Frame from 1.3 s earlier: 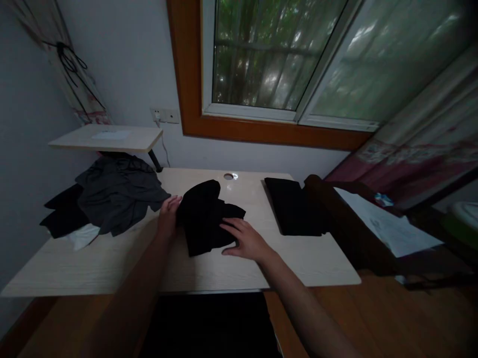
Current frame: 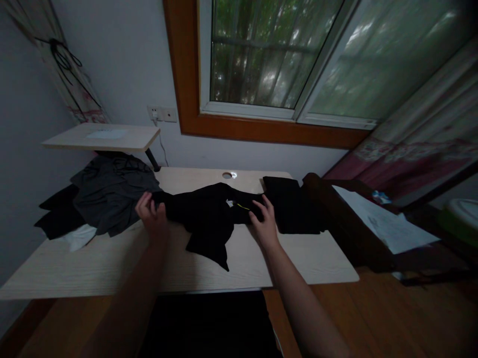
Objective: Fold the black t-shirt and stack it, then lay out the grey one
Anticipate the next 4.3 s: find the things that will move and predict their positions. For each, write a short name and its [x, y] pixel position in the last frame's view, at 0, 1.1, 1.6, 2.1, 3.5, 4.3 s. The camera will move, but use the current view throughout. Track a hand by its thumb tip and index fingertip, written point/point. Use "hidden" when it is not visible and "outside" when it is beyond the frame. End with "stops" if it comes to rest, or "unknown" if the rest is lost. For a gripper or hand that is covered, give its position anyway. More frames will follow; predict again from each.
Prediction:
black printed t-shirt: [209, 215] [209, 225] [207, 224] [206, 224] [207, 229] [207, 231]
right hand: [252, 213]/[253, 203] [264, 211]/[262, 217] [209, 234]/[201, 224] [207, 193]/[205, 178] [270, 191]/[268, 192] [250, 217]/[246, 208]

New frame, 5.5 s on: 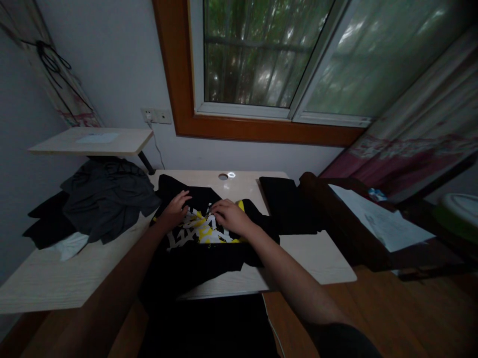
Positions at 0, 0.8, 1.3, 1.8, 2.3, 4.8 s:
black printed t-shirt: [205, 237] [204, 232] [207, 232] [209, 233] [206, 234] [210, 222]
grey t-shirt: [108, 199] [108, 199] [108, 199] [108, 199] [108, 199] [77, 199]
left hand: [186, 207]/[192, 199] [175, 211]/[182, 208] [169, 206]/[172, 199] [178, 208]/[179, 200] [174, 207]/[178, 198] [110, 199]/[99, 184]
right hand: [215, 215]/[209, 214] [231, 203]/[227, 197] [260, 184]/[256, 187] [243, 188]/[244, 184] [217, 259]/[211, 248] [238, 223]/[235, 220]

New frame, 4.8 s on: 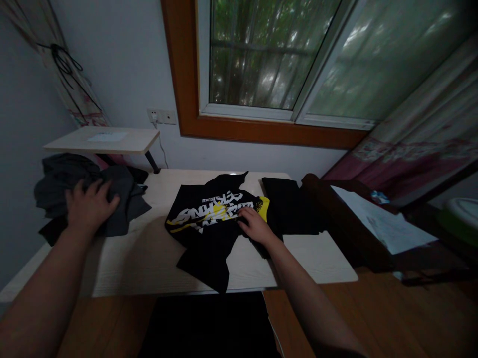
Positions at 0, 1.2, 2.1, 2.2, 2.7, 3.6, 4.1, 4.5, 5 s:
black printed t-shirt: [214, 221] [215, 221] [218, 220] [217, 220] [218, 212] [227, 202] [225, 202] [209, 206] [208, 206]
left hand: [119, 196]/[109, 181] [136, 196]/[135, 192] [190, 219]/[195, 211] [190, 218]/[194, 210] [184, 214]/[185, 207] [172, 210]/[172, 208] [160, 205]/[161, 205] [133, 206]/[127, 202] [178, 216]/[188, 210]
right hand: [240, 222]/[237, 219] [241, 222]/[237, 218] [238, 221]/[236, 220] [223, 240]/[222, 236] [222, 239]/[221, 237] [284, 175]/[282, 184] [267, 174]/[266, 178] [258, 186]/[257, 189] [248, 230]/[248, 231]

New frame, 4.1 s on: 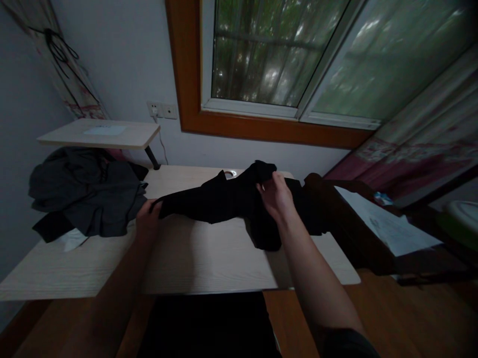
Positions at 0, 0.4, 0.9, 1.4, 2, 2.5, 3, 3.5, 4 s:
black printed t-shirt: [229, 201] [211, 205] [210, 205] [206, 204] [201, 239] [203, 241] [200, 238] stops
left hand: [160, 203]/[161, 202] [133, 204]/[126, 199] [179, 214]/[189, 208] [192, 218]/[198, 207] [204, 247]/[208, 243] [204, 232]/[208, 214] [197, 221]/[198, 213] stops
right hand: [274, 172]/[272, 177] [264, 185]/[261, 188] [252, 230]/[251, 231] [256, 237]/[250, 230] [264, 214]/[263, 214] [275, 199]/[274, 188] [273, 212]/[265, 200] [281, 214]/[274, 204] [283, 213]/[278, 206]

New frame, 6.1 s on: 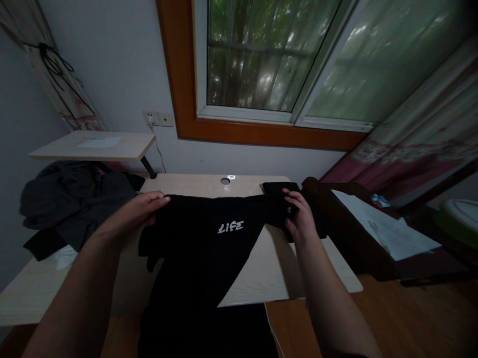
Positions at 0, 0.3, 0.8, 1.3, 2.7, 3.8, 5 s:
black printed t-shirt: [202, 251] [202, 236] [202, 235] [200, 234] [203, 222] [213, 219] [212, 231]
left hand: [169, 197]/[165, 204] [172, 187]/[171, 173] [189, 239]/[193, 232] [184, 228]/[187, 216] [197, 222]/[200, 206] [186, 213]/[187, 204] [164, 260]/[175, 249]
right hand: [285, 198]/[289, 195] [267, 190]/[266, 180] [248, 233]/[254, 238] [237, 233]/[233, 226] [212, 212]/[222, 193] [267, 222]/[261, 219] [263, 241]/[253, 229]

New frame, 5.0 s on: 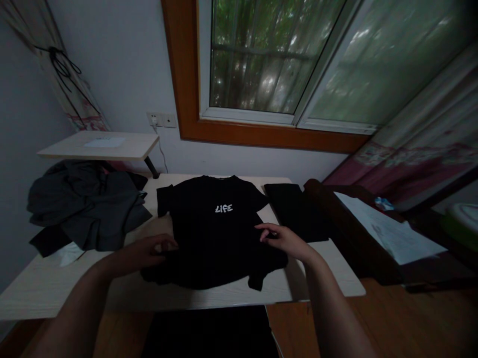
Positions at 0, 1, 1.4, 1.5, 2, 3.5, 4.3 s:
black printed t-shirt: [214, 231] [209, 244] [210, 258] [210, 258] [210, 259] [208, 259] [204, 256]
left hand: [166, 259]/[176, 248] [195, 224]/[196, 221] [175, 231]/[171, 233] [177, 231]/[173, 232] [210, 227]/[208, 216] [186, 211]/[183, 197] [180, 203]/[177, 193]
right hand: [264, 242]/[255, 230] [230, 235]/[225, 233] [228, 267]/[222, 268] [228, 270]/[223, 270] [260, 220]/[254, 210] [246, 208]/[241, 207] [248, 202]/[246, 195]

